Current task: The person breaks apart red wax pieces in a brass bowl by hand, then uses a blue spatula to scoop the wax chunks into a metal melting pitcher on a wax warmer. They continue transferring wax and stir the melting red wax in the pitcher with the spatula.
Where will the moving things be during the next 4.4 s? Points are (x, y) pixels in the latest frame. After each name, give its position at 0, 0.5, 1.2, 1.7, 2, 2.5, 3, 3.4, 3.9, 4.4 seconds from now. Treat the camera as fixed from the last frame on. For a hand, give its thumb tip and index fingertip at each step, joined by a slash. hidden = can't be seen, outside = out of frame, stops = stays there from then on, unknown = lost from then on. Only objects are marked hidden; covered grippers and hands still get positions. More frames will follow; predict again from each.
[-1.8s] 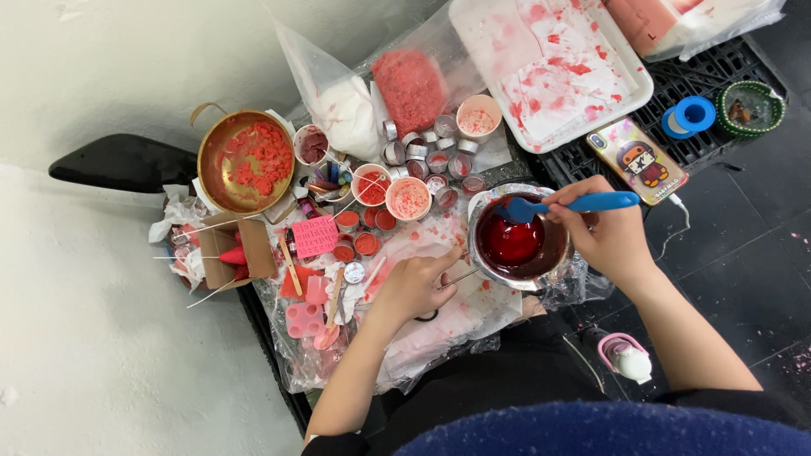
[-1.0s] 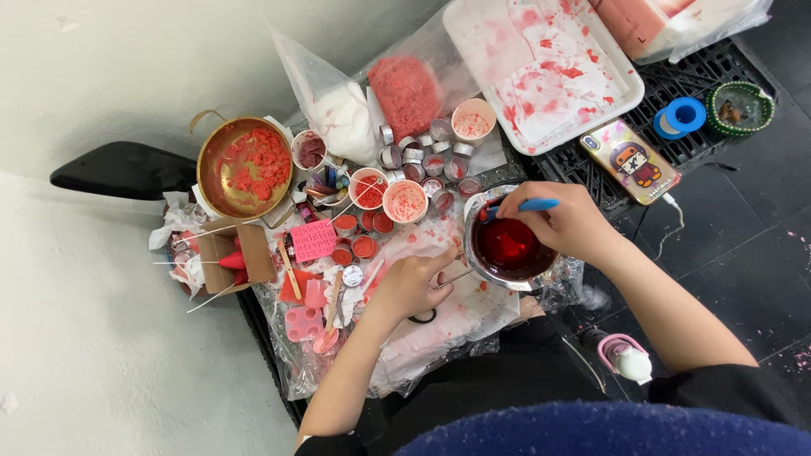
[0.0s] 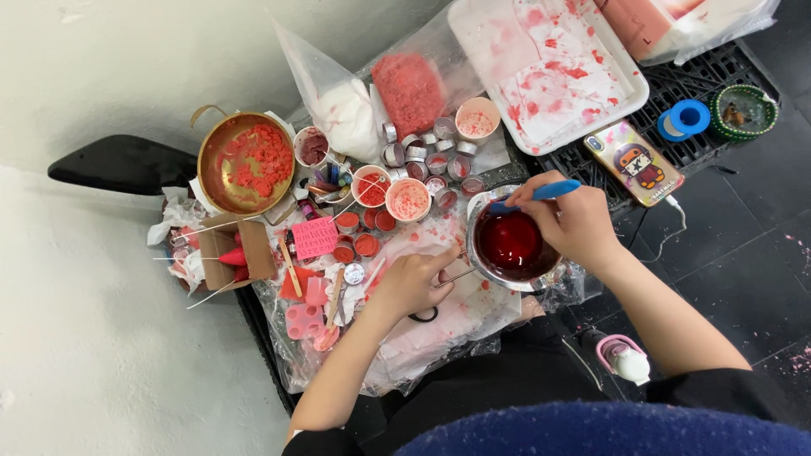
blue silicone spatula: (530, 196) (570, 201) (578, 235) (589, 237) (581, 241) (568, 262) (575, 245) (588, 244) (585, 222) (562, 203)
right hand: (525, 201)/(528, 194) (555, 200)/(568, 192) (566, 228)/(581, 229) (582, 224)/(592, 227) (572, 229)/(584, 231) (549, 249)/(558, 253) (553, 239)/(568, 236) (574, 227)/(586, 234) (568, 227)/(578, 218) (552, 202)/(559, 194)

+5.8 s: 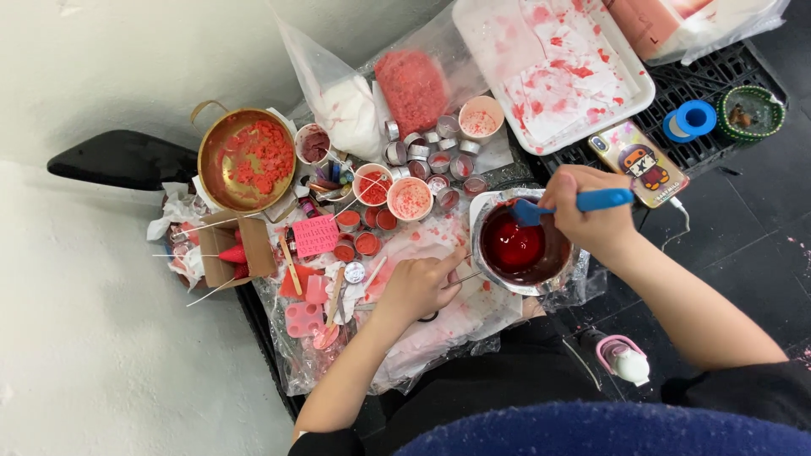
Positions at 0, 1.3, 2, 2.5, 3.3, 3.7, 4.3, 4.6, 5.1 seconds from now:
blue silicone spatula: (568, 205) (486, 209) (510, 202) (481, 224) (592, 250) (577, 265) (589, 255) (590, 236) (568, 223)
right hand: (559, 171)/(552, 204) (463, 203)/(477, 206) (488, 185)/(511, 197) (458, 224)/(472, 226) (583, 261)/(581, 255) (573, 261)/(576, 263) (588, 258)/(584, 252) (584, 245)/(595, 225) (559, 225)/(562, 215)

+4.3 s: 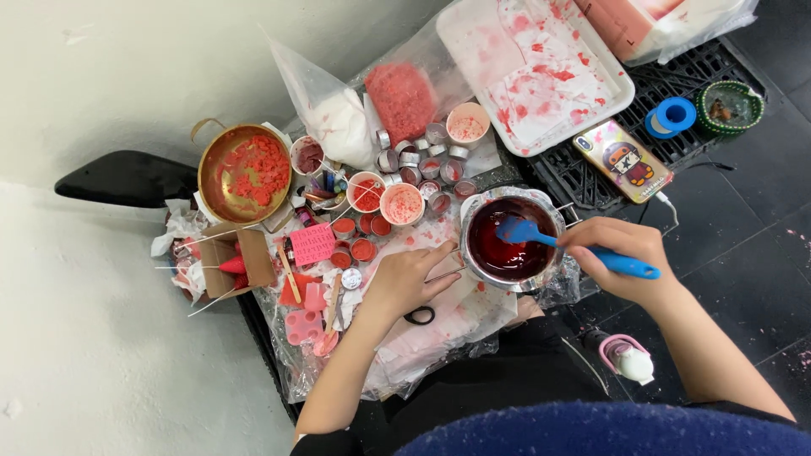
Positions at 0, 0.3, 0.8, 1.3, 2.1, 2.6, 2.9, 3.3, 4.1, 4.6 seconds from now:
blue silicone spatula: (574, 250) (573, 230) (552, 219) (564, 209) (554, 206) (504, 222) (504, 237) (543, 208) (535, 246) (559, 227)
right hand: (573, 252)/(569, 246) (568, 240)/(577, 219) (543, 221)/(547, 212) (559, 202)/(572, 202) (554, 205)/(559, 195) (504, 226)/(501, 220) (507, 246)/(504, 241) (545, 201)/(551, 201) (541, 238)/(545, 250) (561, 236)/(561, 229)

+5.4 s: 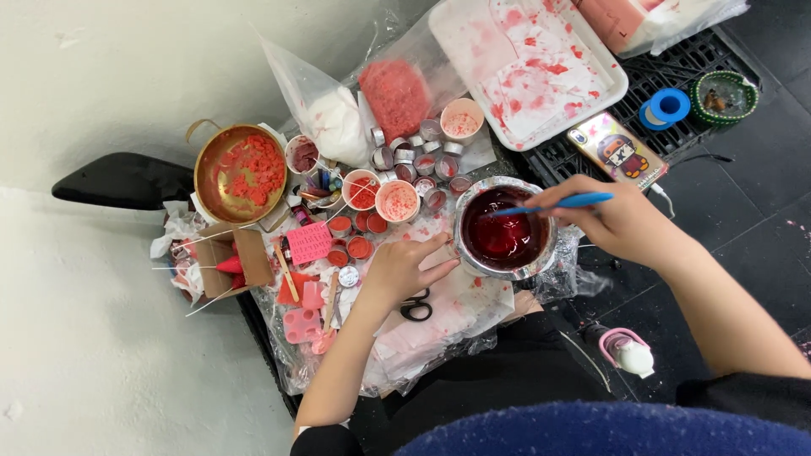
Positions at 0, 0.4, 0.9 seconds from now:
blue silicone spatula: (545, 208) (515, 212) (546, 211)
right hand: (558, 209)/(545, 199) (513, 231)/(511, 217) (538, 213)/(552, 205)

